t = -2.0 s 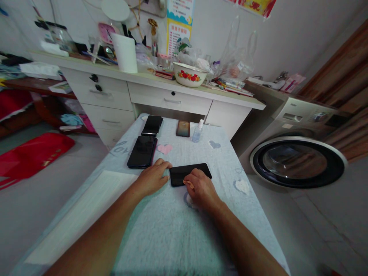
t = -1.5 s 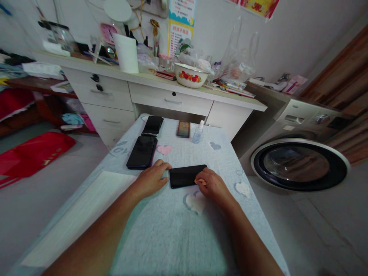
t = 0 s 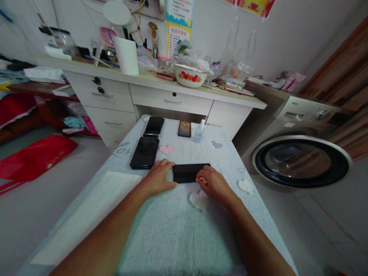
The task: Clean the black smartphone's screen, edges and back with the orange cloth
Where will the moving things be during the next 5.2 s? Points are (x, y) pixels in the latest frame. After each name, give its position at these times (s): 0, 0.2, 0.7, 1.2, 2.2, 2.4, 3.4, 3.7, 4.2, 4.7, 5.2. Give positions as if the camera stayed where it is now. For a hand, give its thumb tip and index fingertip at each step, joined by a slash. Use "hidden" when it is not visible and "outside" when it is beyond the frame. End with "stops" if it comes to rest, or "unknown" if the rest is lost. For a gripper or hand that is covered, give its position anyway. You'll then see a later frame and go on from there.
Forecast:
orange cloth: (202, 179) (196, 181) (181, 182) (186, 181) (185, 179) (182, 180) (184, 181) (188, 179) (182, 181) (187, 179) (183, 179)
left hand: (176, 184)/(177, 166) (172, 183)/(176, 166) (164, 176)/(177, 166) (164, 176)/(177, 166) (164, 176)/(176, 166) (164, 176)/(176, 166) (166, 176)/(176, 166) (168, 175)/(176, 166) stops
right hand: (201, 181)/(197, 181) (195, 182)/(192, 183) (179, 181)/(178, 183) (185, 181)/(182, 183) (184, 179)/(180, 180) (181, 179)/(178, 181) (183, 179)/(180, 181) (187, 178)/(185, 179) (182, 181)/(179, 180) (186, 179)/(184, 179) (182, 179)/(180, 179)

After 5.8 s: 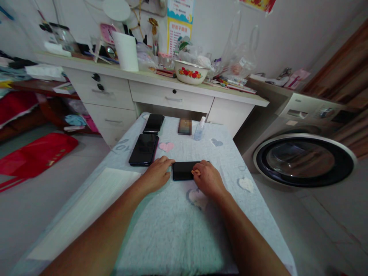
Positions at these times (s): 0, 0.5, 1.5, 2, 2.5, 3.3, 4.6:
orange cloth: (196, 172) (200, 172) (206, 170) (207, 168) (196, 174) (206, 170) (204, 169)
left hand: (168, 172)/(176, 163) (170, 172)/(176, 163) (170, 173)/(176, 164) (170, 176)/(176, 164) (176, 183)/(177, 163) stops
right hand: (195, 172)/(194, 172) (198, 171)/(197, 172) (204, 169)/(203, 171) (205, 168)/(205, 169) (195, 173)/(192, 174) (205, 170)/(204, 172) (202, 169)/(201, 170)

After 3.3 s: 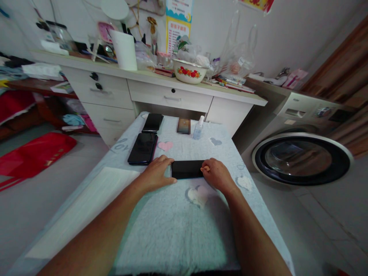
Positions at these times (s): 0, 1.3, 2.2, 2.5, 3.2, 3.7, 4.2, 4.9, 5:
orange cloth: (205, 169) (203, 168) (213, 166) (213, 166) (202, 172) (208, 170) (215, 169) (206, 173) (204, 174)
right hand: (204, 169)/(202, 170) (201, 168)/(200, 169) (211, 166)/(211, 168) (211, 166)/(211, 168) (201, 172)/(199, 173) (207, 171)/(205, 172) (212, 169)/(212, 170) (205, 174)/(204, 175) (203, 175)/(202, 176)

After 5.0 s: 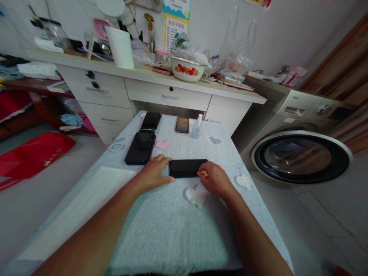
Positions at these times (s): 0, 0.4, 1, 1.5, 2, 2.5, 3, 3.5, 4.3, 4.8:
orange cloth: (202, 173) (202, 173) (216, 170) (211, 170) (211, 168) (213, 168) (207, 171) (207, 169) (215, 171) (215, 169)
right hand: (201, 174)/(200, 175) (201, 175)/(199, 175) (214, 171)/(212, 173) (210, 172)/(208, 173) (209, 168)/(208, 168) (210, 169)/(209, 170) (206, 171)/(204, 172) (205, 169)/(204, 170) (213, 172)/(212, 173) (213, 171)/(212, 172)

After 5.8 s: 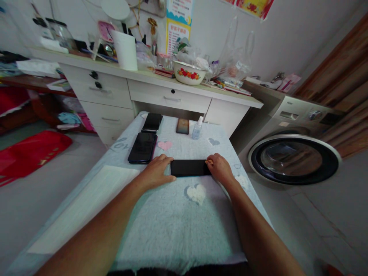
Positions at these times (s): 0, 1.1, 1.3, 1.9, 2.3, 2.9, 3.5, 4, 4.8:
orange cloth: (209, 162) (200, 166) (200, 165) (207, 160) (202, 161) (196, 164) (205, 160) (198, 161) (202, 159)
right hand: (208, 162)/(207, 163) (200, 167)/(198, 167) (199, 165)/(198, 166) (205, 158)/(204, 160) (201, 160)/(199, 162) (195, 164)/(193, 165) (203, 160)/(202, 161) (197, 161)/(196, 161) (201, 159)/(200, 160)

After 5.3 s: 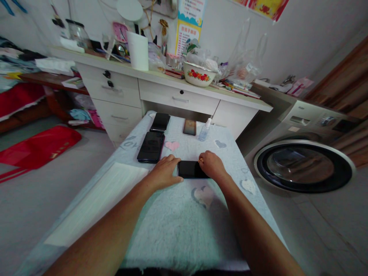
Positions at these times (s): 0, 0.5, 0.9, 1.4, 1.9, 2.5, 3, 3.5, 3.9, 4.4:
orange cloth: (201, 159) (205, 160) (212, 159) (216, 160) (213, 160) (217, 160) (210, 160) (202, 161) stops
right hand: (201, 159)/(200, 162) (204, 160)/(202, 161) (211, 160)/(210, 161) (215, 160)/(213, 161) (211, 160)/(210, 161) (216, 161)/(215, 163) (209, 160)/(208, 161) (201, 161)/(199, 161) stops

